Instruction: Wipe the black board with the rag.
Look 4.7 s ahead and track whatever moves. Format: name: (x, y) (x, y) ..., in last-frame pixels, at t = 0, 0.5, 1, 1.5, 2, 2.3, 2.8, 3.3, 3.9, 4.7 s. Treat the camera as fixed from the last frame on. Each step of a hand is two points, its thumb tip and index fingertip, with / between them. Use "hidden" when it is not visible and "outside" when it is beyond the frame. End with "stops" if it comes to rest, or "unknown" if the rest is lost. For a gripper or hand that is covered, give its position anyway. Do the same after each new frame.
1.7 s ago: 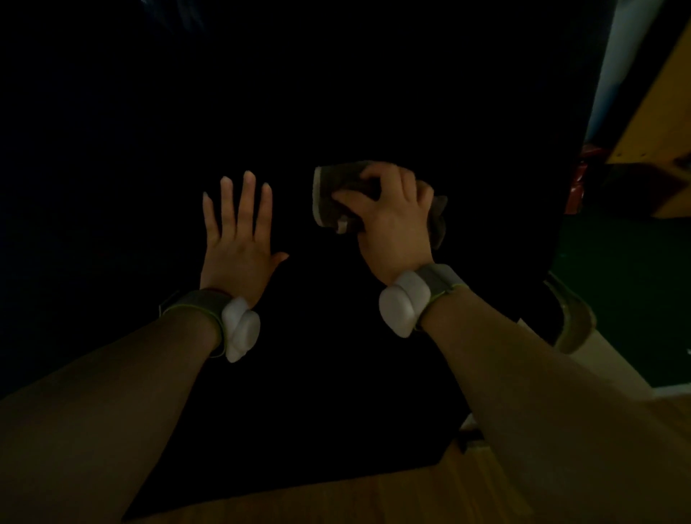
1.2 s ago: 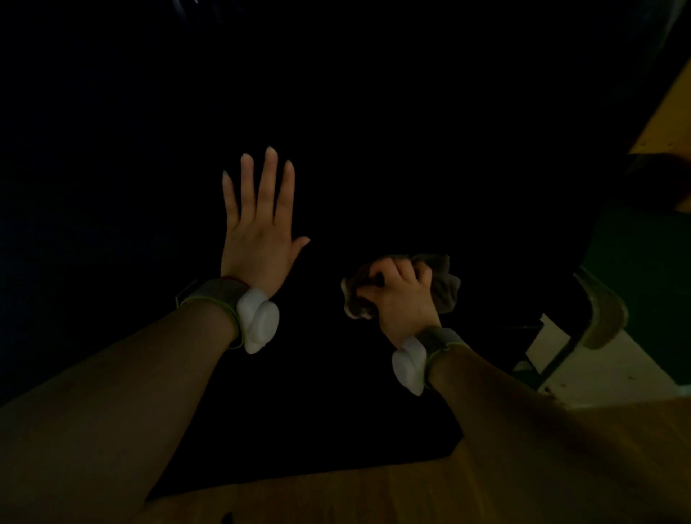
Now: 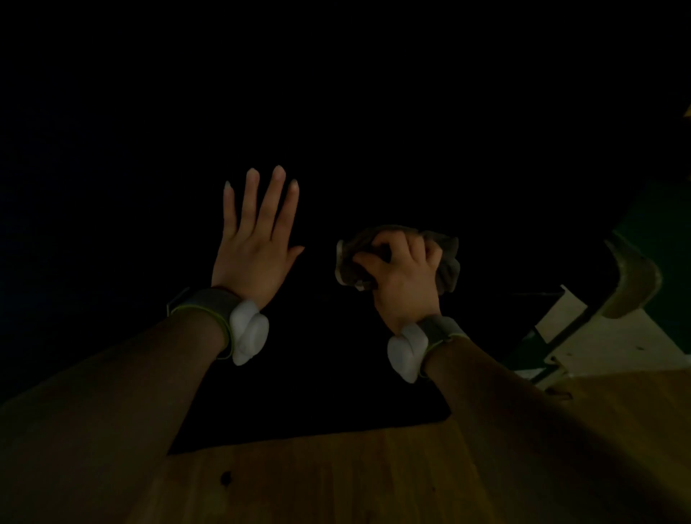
gray-brown rag with light trim: (396, 258) (400, 224) (392, 288) (379, 311) (423, 215) (443, 102) outside hidden hidden hidden
left hand: (298, 239)/(288, 175) (299, 236)/(286, 175) (300, 237)/(287, 174) (302, 246)/(290, 178) (283, 210)/(282, 142) (251, 92)/outside unknown
right hand: (359, 272)/(355, 250) (384, 227)/(376, 205) (364, 307)/(356, 289) (375, 307)/(362, 281) (426, 208)/(440, 153) (446, 103)/(481, 7) outside unknown

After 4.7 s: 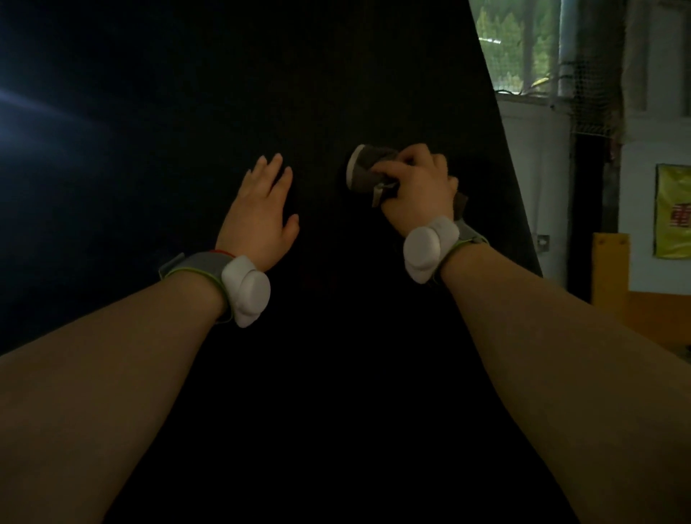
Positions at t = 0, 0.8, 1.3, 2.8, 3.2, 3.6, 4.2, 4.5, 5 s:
gray-brown rag with light trim: (394, 177) (408, 183) (393, 249) (398, 379) (389, 299) (394, 345) (398, 430) (382, 340) (391, 443)
left hand: (294, 215)/(286, 165) (301, 236)/(287, 182) (302, 235)/(288, 180) (300, 313)/(281, 265) (302, 312)/(281, 265) (298, 313)/(280, 265) (302, 394)/(286, 345) (302, 394)/(285, 344) (299, 404)/(287, 353)
right hand: (381, 194)/(367, 167) (406, 186)/(392, 159) (365, 261)/(346, 247) (368, 391)/(349, 386) (376, 306)/(360, 290) (362, 355)/(350, 349) (373, 429)/(355, 425) (369, 352)/(356, 331) (358, 447)/(340, 438)

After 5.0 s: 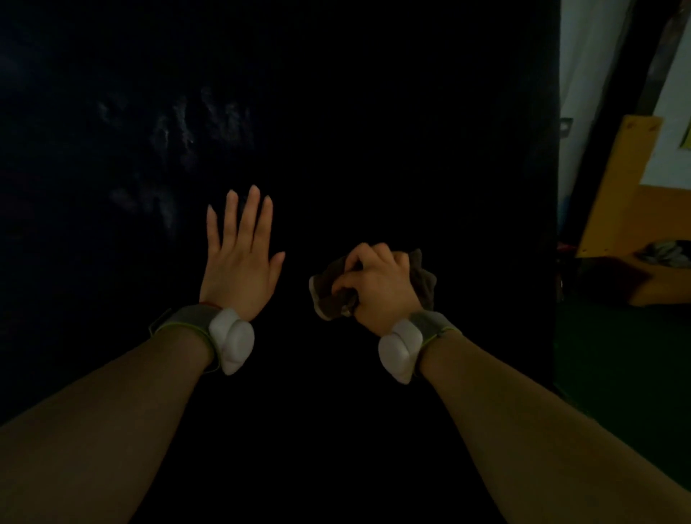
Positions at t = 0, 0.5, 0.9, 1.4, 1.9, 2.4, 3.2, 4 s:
gray-brown rag with light trim: (371, 284) (362, 231) (364, 278) (369, 328) (374, 287) (372, 310) (373, 385) (371, 392)
left hand: (282, 249)/(265, 197) (286, 293)/(267, 242) (280, 295)/(264, 243) (282, 315)/(266, 263) (287, 310)/(267, 261) (289, 321)/(268, 278) (296, 360)/(274, 319) (294, 374)/(277, 333)
right hand: (339, 286)/(323, 280) (350, 242)/(335, 225) (332, 274)/(320, 271) (338, 339)/(329, 334) (360, 288)/(352, 275) (343, 307)/(336, 298) (346, 387)/(340, 377) (340, 395)/(337, 386)

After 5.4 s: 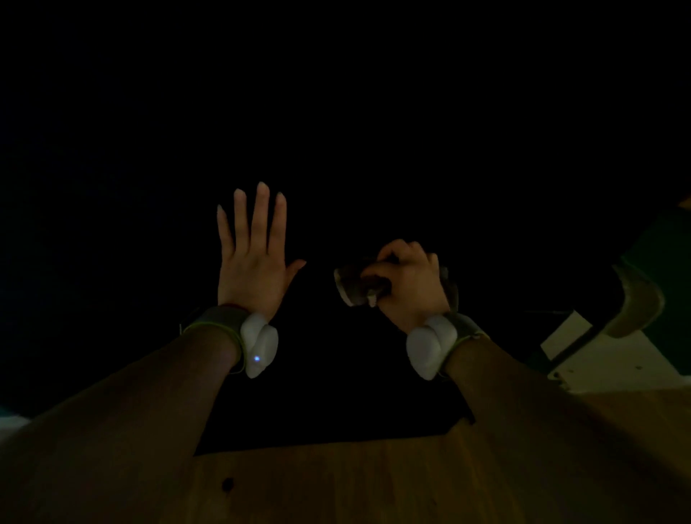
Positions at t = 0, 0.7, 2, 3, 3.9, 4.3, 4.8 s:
gray-brown rag with light trim: (391, 285) (377, 313) (430, 163) hidden hidden hidden outside
left hand: (303, 255)/(277, 191) (305, 251)/(275, 190) (292, 139)/(257, 22) unknown
right hand: (365, 276)/(359, 261) (349, 321)/(343, 304) (428, 150)/(450, 71) unknown

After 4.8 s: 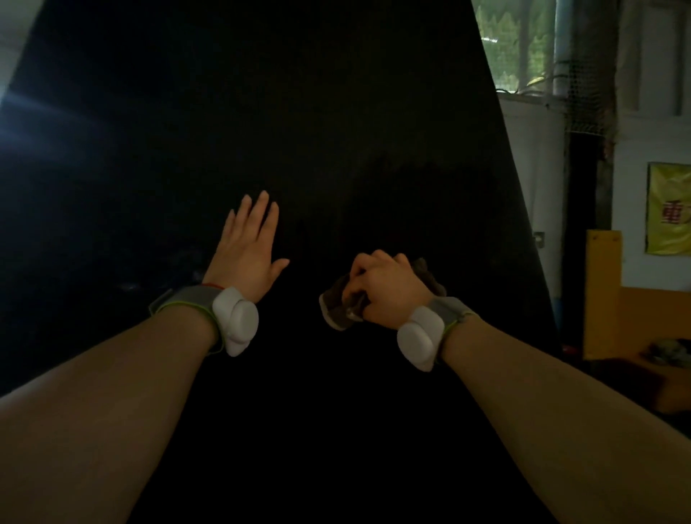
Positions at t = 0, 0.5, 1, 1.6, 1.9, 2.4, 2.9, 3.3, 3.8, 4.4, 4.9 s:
gray-brown rag with light trim: (378, 294) (361, 229) (365, 330) (365, 286) (366, 344) (363, 319) (367, 364) (373, 423) (364, 384) (358, 427) (360, 389)
left hand: (286, 255)/(272, 198) (281, 261)/(272, 203) (280, 290)/(268, 235) (280, 292)/(269, 237) (282, 325)/(268, 270) (286, 341)/(267, 277) (282, 354)/(267, 298) (289, 393)/(268, 330) (284, 397)/(267, 336) (275, 447)/(265, 376) (277, 447)/(264, 386)
right hand: (353, 295)/(337, 289) (335, 239)/(321, 227) (336, 342)/(318, 338) (334, 294)/(321, 288) (333, 354)/(320, 351) (350, 316)/(332, 303) (333, 360)/(320, 363) (339, 420)/(323, 421) (328, 388)/(318, 384) (348, 410)/(327, 397) (330, 387)/(320, 376)

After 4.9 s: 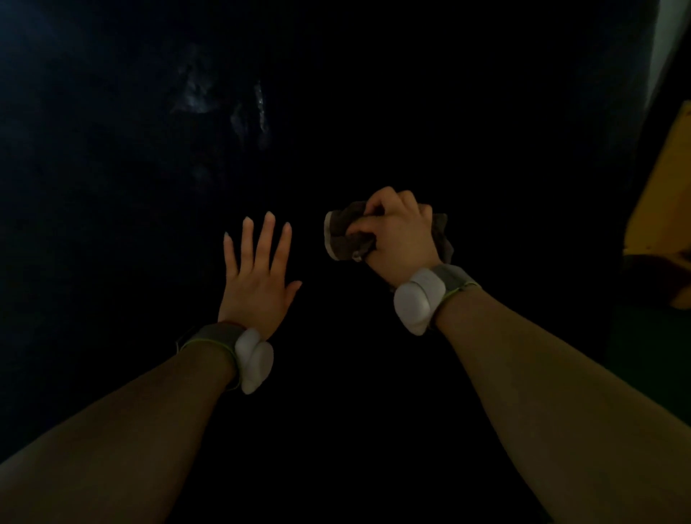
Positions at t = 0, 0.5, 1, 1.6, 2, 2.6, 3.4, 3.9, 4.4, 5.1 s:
gray-brown rag with light trim: (384, 232) (383, 301) (386, 259) (378, 348) (377, 322) (373, 364) (371, 378) (366, 417) (365, 449) (371, 414)
left hand: (298, 283)/(283, 225) (305, 310)/(286, 250) (308, 316)/(288, 253) (311, 355)/(290, 306) (309, 352)/(286, 303) (306, 365)/(289, 318) (308, 387)/(284, 337) (307, 413)/(285, 368) (303, 412)/(284, 368) (294, 413)/(285, 361)
right hand: (352, 227)/(341, 217) (352, 314)/(346, 306) (365, 263)/(358, 243) (347, 348)/(338, 342) (365, 325)/(358, 307) (346, 365)/(341, 358) (347, 382)/(342, 365) (340, 420)/(337, 407) (336, 454)/(329, 436) (372, 404)/(359, 379)

